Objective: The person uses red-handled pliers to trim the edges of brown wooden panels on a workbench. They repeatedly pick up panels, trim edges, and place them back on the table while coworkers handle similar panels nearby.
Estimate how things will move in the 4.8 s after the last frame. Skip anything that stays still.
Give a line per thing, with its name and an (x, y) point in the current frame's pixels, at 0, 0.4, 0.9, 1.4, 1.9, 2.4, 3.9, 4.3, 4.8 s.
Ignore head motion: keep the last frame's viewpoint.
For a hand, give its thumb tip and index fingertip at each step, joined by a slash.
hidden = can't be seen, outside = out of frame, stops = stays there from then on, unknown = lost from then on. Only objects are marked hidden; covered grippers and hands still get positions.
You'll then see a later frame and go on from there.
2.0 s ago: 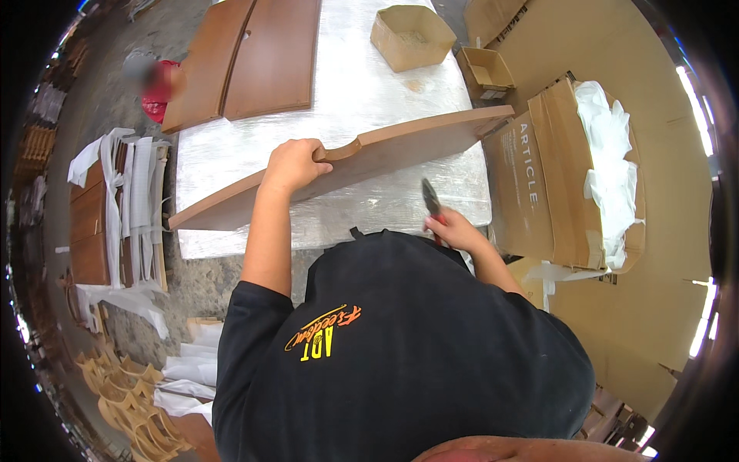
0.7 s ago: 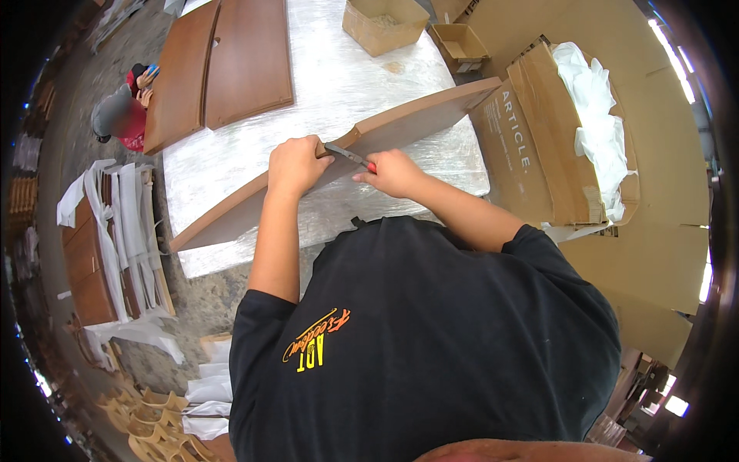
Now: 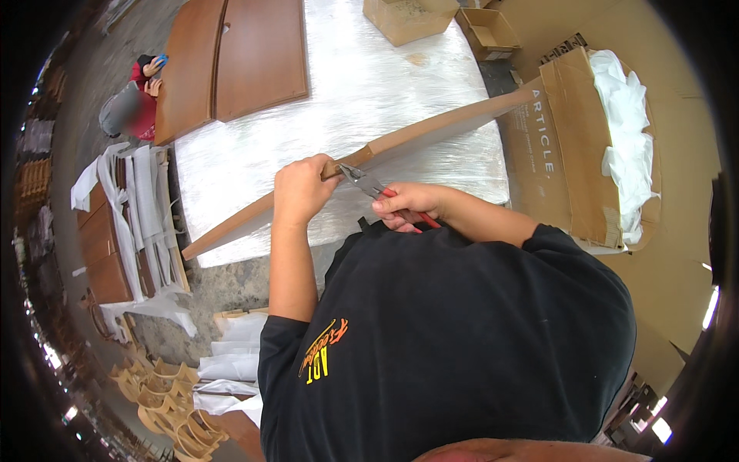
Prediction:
red-handled pliers: (383, 193) (373, 180) (372, 180) (370, 186) (376, 197) (433, 71) (393, 201) (394, 198) (384, 209)
right hand: (371, 204)/(392, 215) (371, 197)/(382, 196) (383, 197)/(382, 186) (370, 198)/(385, 195) (364, 207)/(386, 214) (424, 54)/(419, 85) (384, 202)/(390, 211) (384, 189)/(393, 211) (373, 195)/(388, 220)

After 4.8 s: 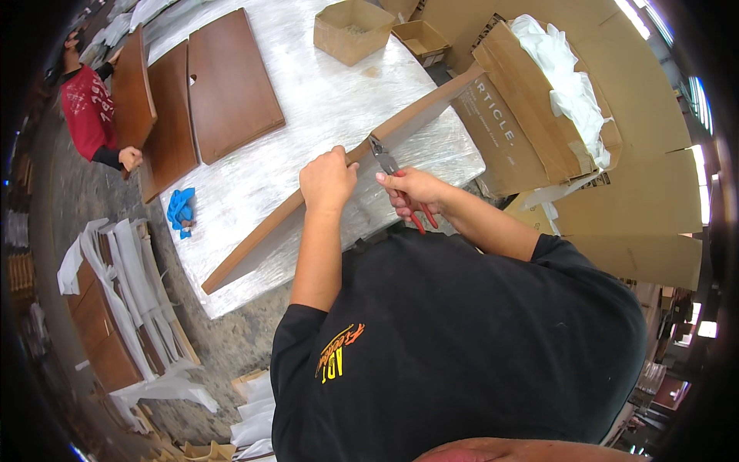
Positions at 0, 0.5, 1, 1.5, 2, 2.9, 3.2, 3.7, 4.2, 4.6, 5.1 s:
red-handled pliers: (395, 176) (422, 180) (372, 1) (380, 2) (434, 174) stops
brown notched wooden panel: (356, 165) (375, 130) (384, 109) (377, 96) (385, 101) (337, 120) (328, 140) (315, 189) (304, 288) stops
left hand: (353, 165)/(339, 162) (350, 169)/(336, 165) (356, 170)/(335, 169) (341, 158)/(321, 157) (333, 145)/(312, 151) (233, 171)/(220, 185) (302, 230)/(280, 253) (302, 261)/(291, 264) (344, 438)/(340, 450) (350, 427)/(342, 442) (325, 459)/(326, 458)
right hand: (378, 172)/(398, 192) (433, 189)/(441, 207) outside/(363, 7) (369, 6)/(376, 19) (433, 180)/(435, 169) (399, 78)/(408, 75) (404, 96)/(412, 85) (388, 94)/(395, 82) (332, 393)/(325, 392) (307, 460)/outside (256, 411)/(255, 404)

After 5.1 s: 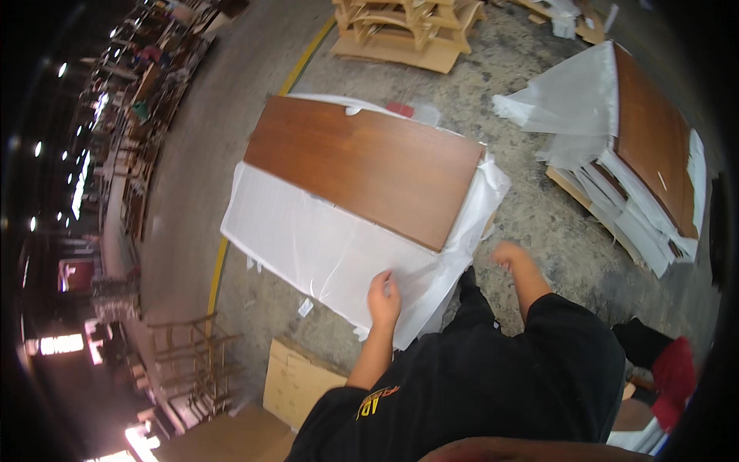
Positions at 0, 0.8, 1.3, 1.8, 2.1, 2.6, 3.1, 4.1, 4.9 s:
brown notched wooden panel: (364, 165) (352, 164) (354, 166) (347, 174) (345, 222) (504, 448) outside outside outside
left hand: (392, 281)/(390, 274) (404, 234)/(417, 239) (400, 233)/(412, 232) (403, 247)/(416, 240) (307, 252)/(325, 225) (433, 296)/(468, 269) (532, 429)/(541, 432) outside outside
right hand: (492, 243)/(496, 245) (451, 137)/(460, 137) (421, 126)/(433, 128) (389, 117)/(412, 110) (464, 236)/(516, 230) outside outside outside outside

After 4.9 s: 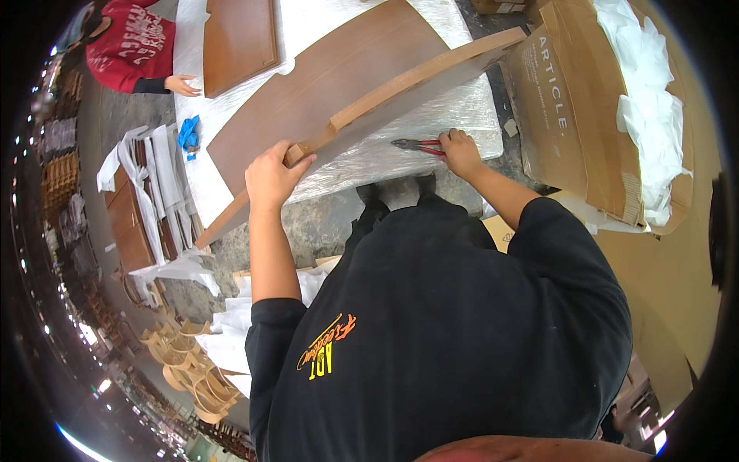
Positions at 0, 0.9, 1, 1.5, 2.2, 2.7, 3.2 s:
red-handled pliers: (424, 146) (362, 129) (358, 130) (355, 120) (361, 129) (374, 159) (381, 165)
brown notched wooden panel: (358, 129) (327, 141) (327, 141) (325, 136) (330, 140) (344, 147) (342, 150)
left hand: (313, 157)/(293, 150) (313, 140)/(290, 139) (313, 139)/(291, 138) (314, 133)/(291, 131) (319, 142)/(295, 143) (331, 159)/(306, 162) (330, 156)/(306, 158)
right hand: (445, 157)/(444, 141) (376, 151)/(380, 143) (380, 152)/(380, 143) (387, 138)/(379, 128) (372, 152)/(382, 143) (378, 181)/(398, 179) (387, 175)/(402, 193)

